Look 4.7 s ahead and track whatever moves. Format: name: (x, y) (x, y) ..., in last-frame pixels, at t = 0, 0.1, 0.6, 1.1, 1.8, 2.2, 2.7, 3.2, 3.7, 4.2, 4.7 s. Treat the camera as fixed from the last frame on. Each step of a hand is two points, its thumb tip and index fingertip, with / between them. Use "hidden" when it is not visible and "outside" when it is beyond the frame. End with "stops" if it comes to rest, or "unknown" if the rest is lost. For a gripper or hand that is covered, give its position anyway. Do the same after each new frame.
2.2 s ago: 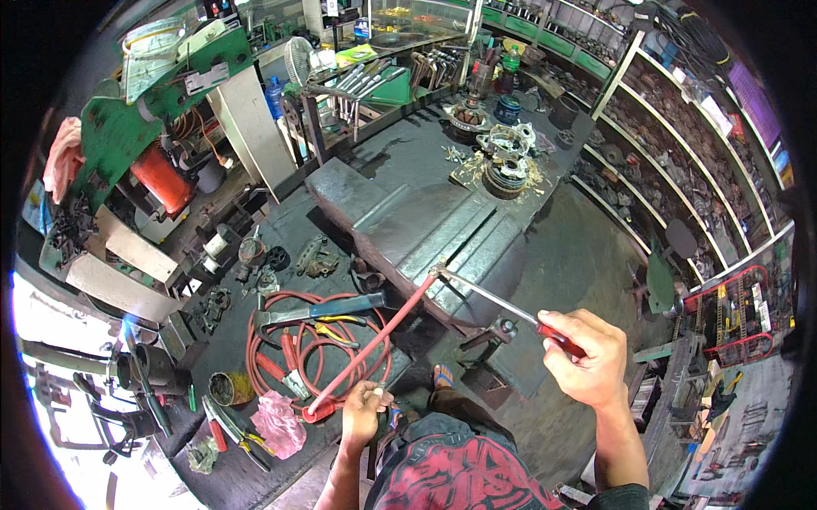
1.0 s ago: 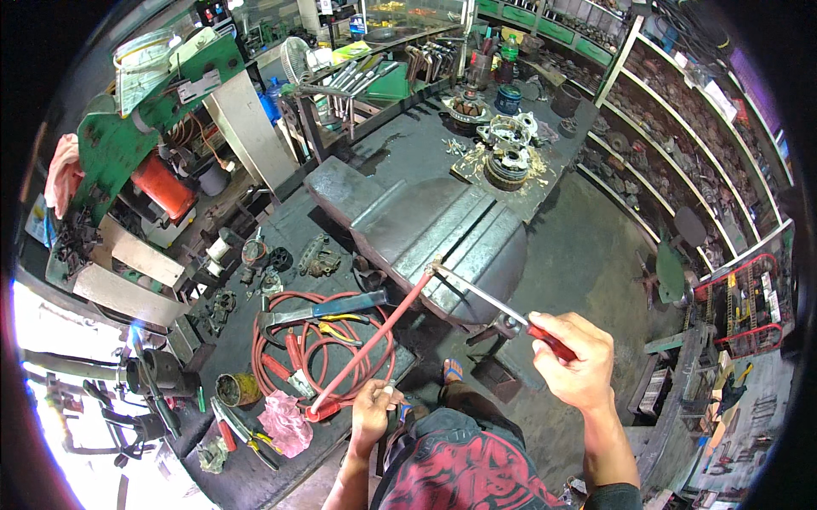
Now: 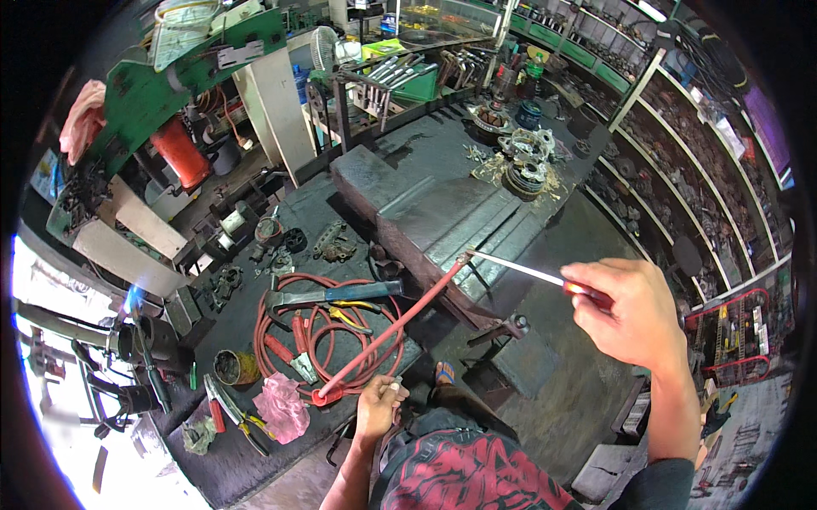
red-handled screwdriver: (543, 277) (552, 283) (290, 414) (265, 392) (265, 376) (265, 359) (267, 347) (280, 340) (283, 341) (378, 407) outside
small metal cable lug: (394, 386) (393, 387) (310, 388) (234, 382) (242, 378) (237, 376) (239, 381) (238, 383) (244, 399) hidden hidden
left hand: (394, 386)/(399, 383) (394, 387)/(398, 384) (362, 428)/(369, 425) (232, 386)/(231, 380) (238, 382)/(237, 378) (240, 384)/(239, 382) (242, 385)/(241, 381) (241, 389)/(242, 384) (247, 405)/(247, 399) (244, 423)/(247, 415) (561, 432)/(560, 437)
right hand: (588, 300)/(573, 276) (596, 311)/(586, 283) (337, 442)/(321, 418) (298, 419)/(278, 392) (301, 390)/(280, 372) (298, 361)/(274, 354) (282, 344)/(288, 339) (298, 337)/(301, 327) (312, 336)/(303, 323) (423, 423)/(423, 408) outside

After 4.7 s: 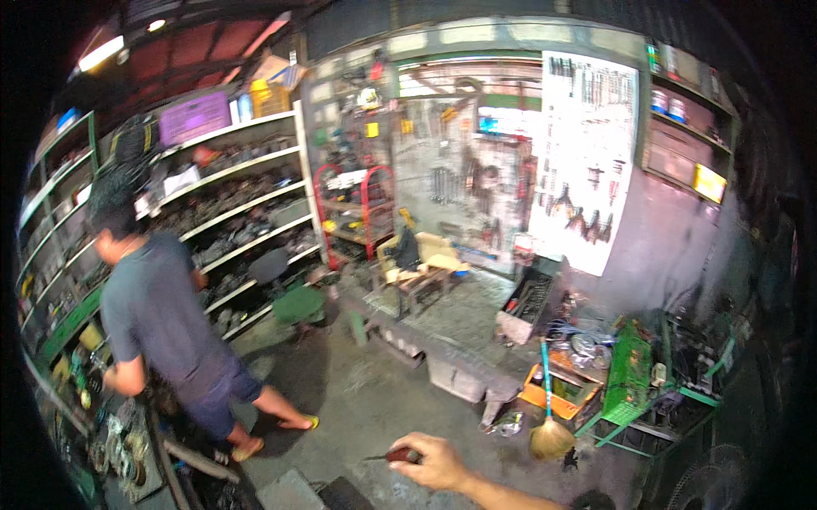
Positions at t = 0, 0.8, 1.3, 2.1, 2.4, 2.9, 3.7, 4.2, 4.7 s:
red-handled screwdriver: (393, 455) (555, 213) (523, 126) hidden hidden hidden hidden hidden hidden
small metal cable lug: hidden hidden hidden hidden hidden (438, 470) (512, 504) outside hidden
left hand: outside (362, 398)/(363, 401) (386, 378)/(387, 379) (379, 375)/(385, 381) (403, 399)/(407, 405) (442, 469)/(447, 471) (514, 503)/(512, 501) outside unknown
right hand: (394, 464)/(394, 446) (558, 211)/(567, 194) (527, 121)/(534, 111) (522, 121)/(525, 108) (475, 163)/(473, 157) (475, 239)/(477, 246) (394, 436)/(379, 442) unknown

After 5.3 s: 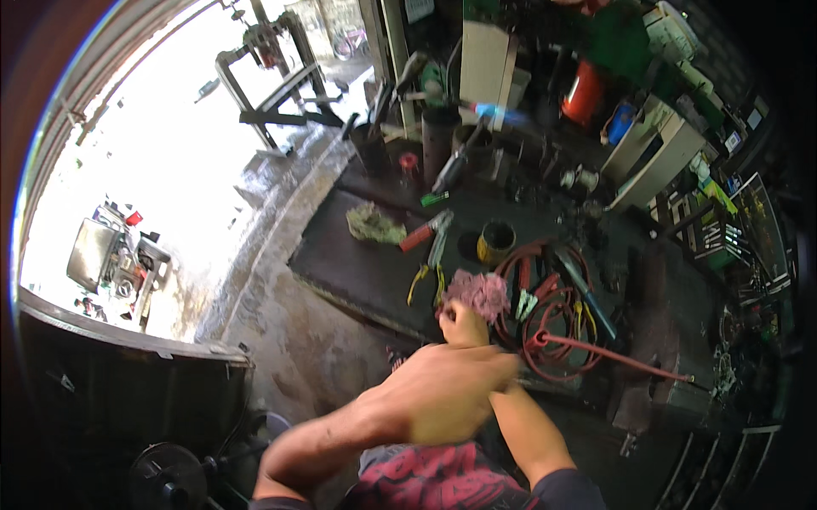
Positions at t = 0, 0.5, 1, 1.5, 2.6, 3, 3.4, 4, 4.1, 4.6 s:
yellow-handled long-nose pliers: (430, 269) (430, 269) (446, 272) (453, 306) (437, 332) (436, 326) (425, 315) (395, 308) (391, 303) (350, 290)
small metal cable lug: hidden hidden (403, 294) (434, 312) (416, 283) (419, 278) (412, 270) (405, 258) (403, 256) (377, 249)
large soldering iron with dark handle: (461, 153) (461, 153) (461, 153) (461, 153) (461, 153) (461, 153) (461, 153) (461, 153) (461, 153) (487, 154)
left hand: (489, 403)/(502, 379) (517, 433)/(548, 399) (404, 303)/(406, 300) (434, 323)/(437, 318) (410, 290)/(417, 289) (424, 304)/(426, 298) (431, 338)/(438, 333) (405, 333)/(407, 332) (405, 329)/(405, 327) (366, 315)/(364, 313)
right hand: (443, 314)/(446, 311) (431, 294)/(448, 290) (449, 292)/(450, 300) (445, 333)/(440, 323) (434, 360)/(442, 354) (432, 353)/(447, 357) (422, 346)/(432, 343) (390, 357)/(396, 346) (385, 355)/(391, 343) (442, 263)/(442, 263)

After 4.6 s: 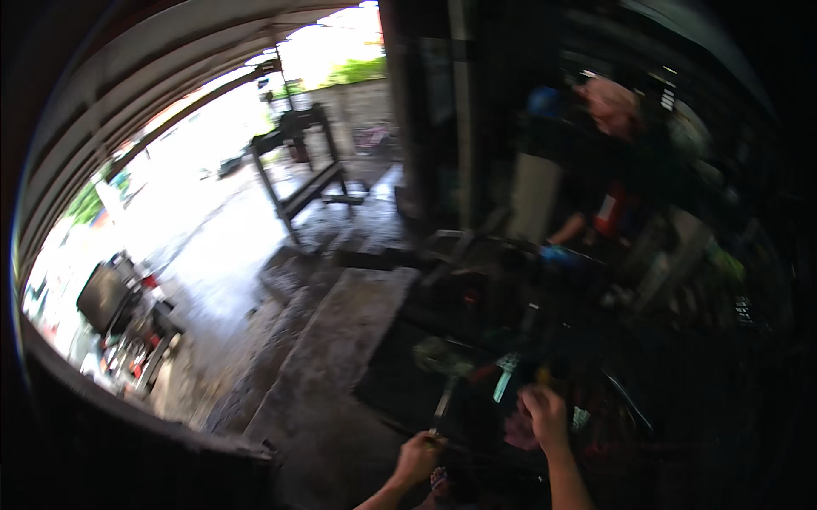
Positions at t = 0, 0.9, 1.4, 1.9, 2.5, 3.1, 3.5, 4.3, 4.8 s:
yellow-handled long-nose pliers: (435, 423) (435, 439) (430, 439) (455, 419) (492, 375) (504, 373) (504, 374) (468, 394) (416, 459)
small metal cable lug: (452, 381) (449, 400) (447, 401) (483, 382) (543, 349) (557, 349) (555, 351) (500, 350) (431, 422)
large soldering iron with dark handle: (554, 297) (583, 291) (616, 335) (581, 363) (612, 374) (606, 371) (605, 376) (589, 334) (536, 297)
left hand: (444, 441)/(439, 439) (442, 455)/(437, 455) (435, 455)/(429, 450) (457, 439)/(450, 429) (480, 392)/(478, 371) (492, 391)/(490, 372) (489, 392)/(488, 373) (468, 419)/(461, 407) (424, 474)/(423, 476)
right hand: (524, 397)/(521, 395) (587, 327)/(590, 327) (639, 356)/(644, 345) (600, 367)/(597, 363) (635, 400)/(635, 389) (633, 406)/(633, 393) (629, 407)/(629, 394) (588, 361)/(588, 365) (519, 305)/(523, 311)

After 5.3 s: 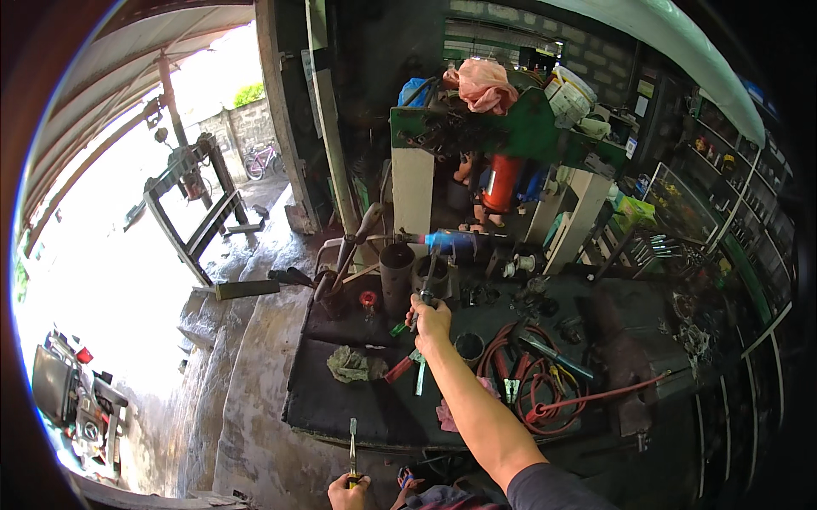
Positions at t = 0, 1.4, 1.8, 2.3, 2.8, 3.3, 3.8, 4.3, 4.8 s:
yellow-handled long-nose pliers: (352, 464) (440, 486) (426, 499) (437, 500) (413, 496) (443, 445) (453, 472) (449, 469) (451, 442)
small metal cable lug: (352, 425) (445, 449) (434, 466) (441, 466) (409, 463) (446, 408) (448, 436) (443, 436) (454, 406)
left hand: (360, 476)/(365, 476) (449, 498)/(445, 506) outside outside (425, 506)/(418, 508) (456, 460)/(445, 460) (468, 483)/(462, 486) (463, 479)/(460, 486) (464, 457)/(458, 459)
right hand: (413, 293)/(418, 298) outside outside (543, 507)/(544, 507) (546, 477)/(547, 477) outside (563, 502)/(564, 504) (562, 495)/(561, 497) (568, 509)/(570, 509)

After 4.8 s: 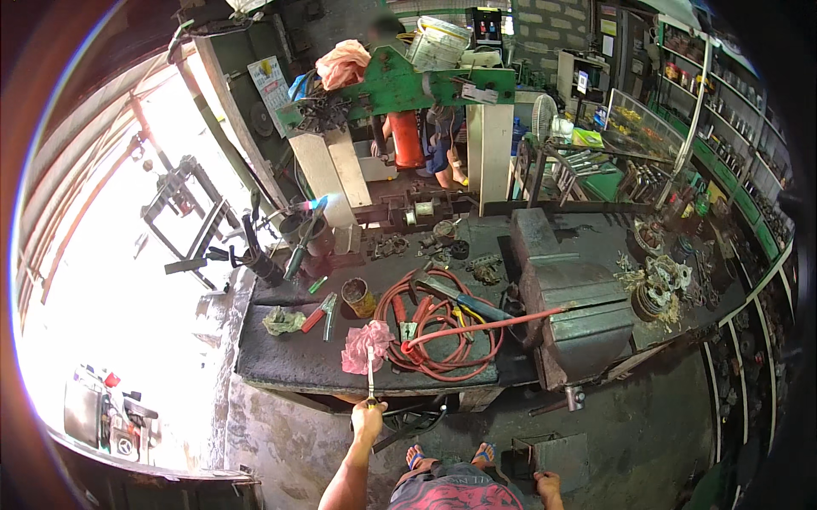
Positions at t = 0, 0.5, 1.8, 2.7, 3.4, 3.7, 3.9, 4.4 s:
right hand: (534, 475)/(539, 476) (529, 475)/(531, 476) (517, 466)/(520, 468) outside/(469, 499) (475, 472)/(489, 458) (525, 463)/(533, 461) (540, 459)/(543, 459) (538, 474)/(539, 477)

